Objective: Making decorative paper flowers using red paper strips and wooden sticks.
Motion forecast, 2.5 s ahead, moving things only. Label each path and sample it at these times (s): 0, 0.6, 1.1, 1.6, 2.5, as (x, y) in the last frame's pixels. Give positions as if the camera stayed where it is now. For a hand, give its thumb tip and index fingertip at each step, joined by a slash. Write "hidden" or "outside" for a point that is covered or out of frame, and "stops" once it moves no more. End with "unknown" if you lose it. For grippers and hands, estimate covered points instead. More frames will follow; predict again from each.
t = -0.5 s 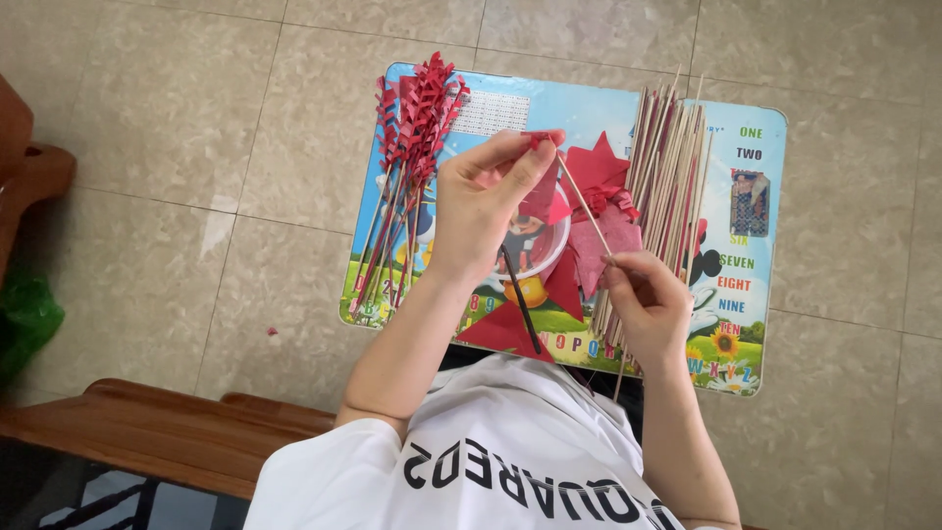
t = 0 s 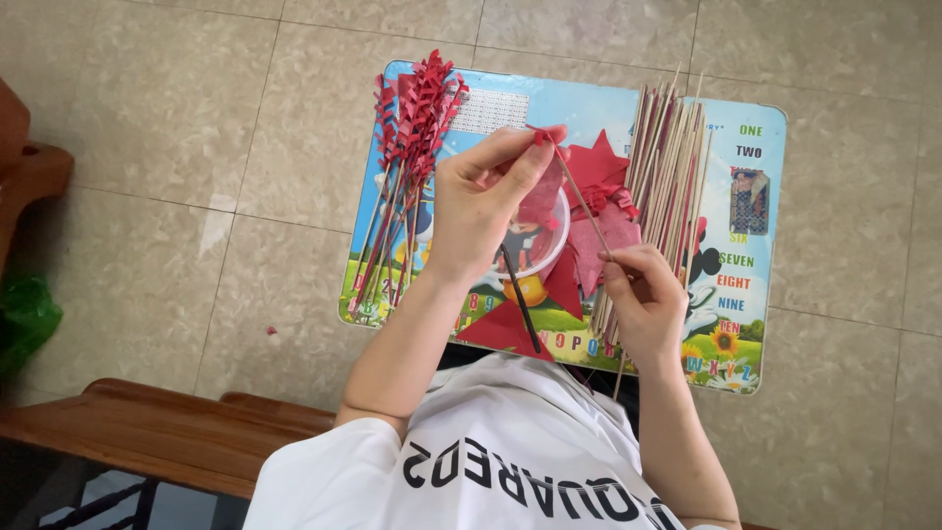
left hand: (543, 156)/(555, 134) (559, 164)/(561, 118) (550, 150)/(532, 92) (557, 162)/(539, 104) (557, 168)/(561, 157)

